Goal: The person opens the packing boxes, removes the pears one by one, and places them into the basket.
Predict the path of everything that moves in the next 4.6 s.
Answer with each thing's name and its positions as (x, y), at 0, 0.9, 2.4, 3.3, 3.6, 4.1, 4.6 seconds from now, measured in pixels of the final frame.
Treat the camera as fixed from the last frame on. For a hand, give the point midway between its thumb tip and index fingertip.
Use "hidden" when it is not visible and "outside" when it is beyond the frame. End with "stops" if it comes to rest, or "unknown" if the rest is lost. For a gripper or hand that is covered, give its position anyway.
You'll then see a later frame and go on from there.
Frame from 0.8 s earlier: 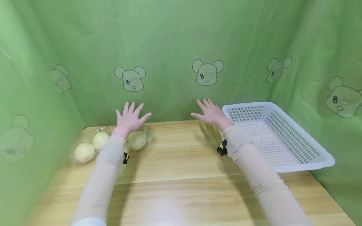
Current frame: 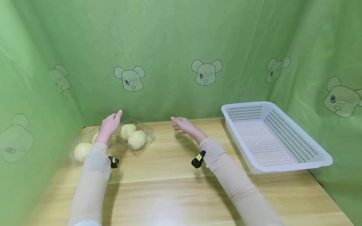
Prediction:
clear plastic clamshell box: (135, 135) (135, 135) (159, 137) (171, 141) stops
pale yellow pear: (137, 139) (138, 139) (167, 140) (180, 144) stops
left hand: (129, 111) (134, 115) (149, 127) (159, 133) (160, 133) (166, 134) (186, 144)
right hand: (182, 119) (163, 132) (191, 127) (204, 131) (205, 131) (205, 132) (199, 130)

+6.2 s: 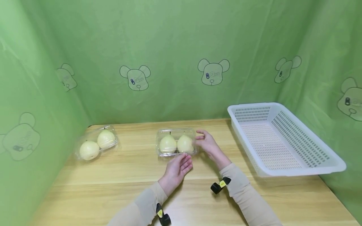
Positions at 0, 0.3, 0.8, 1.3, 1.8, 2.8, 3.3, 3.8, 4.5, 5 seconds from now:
left hand: (195, 153) (195, 154) (196, 155) (196, 155) (196, 155) (186, 153) stops
right hand: (203, 136) (203, 139) (203, 143) (203, 142) (202, 140) (203, 136) (199, 137) (197, 144) (196, 140) (196, 138)

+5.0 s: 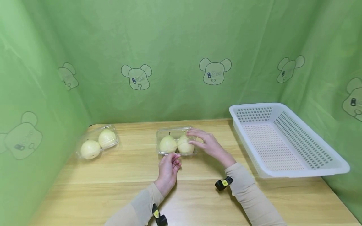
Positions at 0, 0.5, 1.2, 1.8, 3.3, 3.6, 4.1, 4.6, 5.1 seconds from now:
left hand: (185, 152) (186, 154) (186, 154) (191, 150) (169, 141) stops
right hand: (197, 138) (201, 132) (202, 128) (202, 124) (204, 123) stops

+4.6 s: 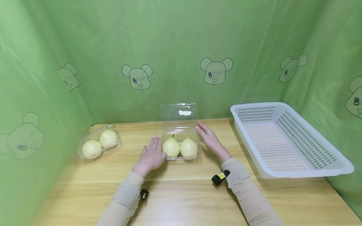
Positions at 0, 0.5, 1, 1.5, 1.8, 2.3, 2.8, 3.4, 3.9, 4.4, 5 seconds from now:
right hand: (206, 124) (206, 125) (206, 125) (206, 127) (206, 127) (205, 128) (205, 128) (207, 125) (197, 134) (194, 146) (192, 146)

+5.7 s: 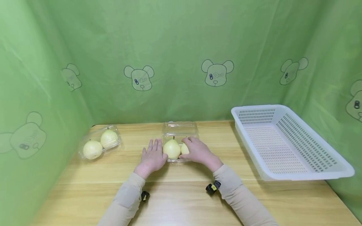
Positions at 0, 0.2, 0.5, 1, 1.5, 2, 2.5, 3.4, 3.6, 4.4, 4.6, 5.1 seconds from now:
pale yellow pear: (188, 149) (188, 149) (188, 149) (188, 147) (188, 147) (188, 143) (191, 140) (199, 133) (202, 132) (212, 130) (214, 129) (220, 126)
right hand: (190, 148) (190, 148) (190, 146) (191, 143) (190, 142) (192, 139) (193, 135) (202, 130) (205, 129) (214, 127) (217, 125) (223, 122)

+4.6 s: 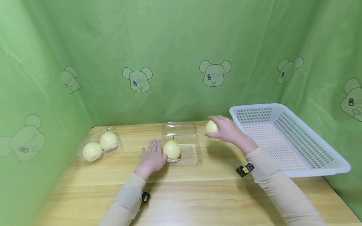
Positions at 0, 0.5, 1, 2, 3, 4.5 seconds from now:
pale yellow pear: (213, 129) (219, 125) (225, 121) (241, 117) (254, 115) (267, 119)
right hand: (215, 125) (222, 122) (228, 118) (243, 114) (256, 109) (268, 115)

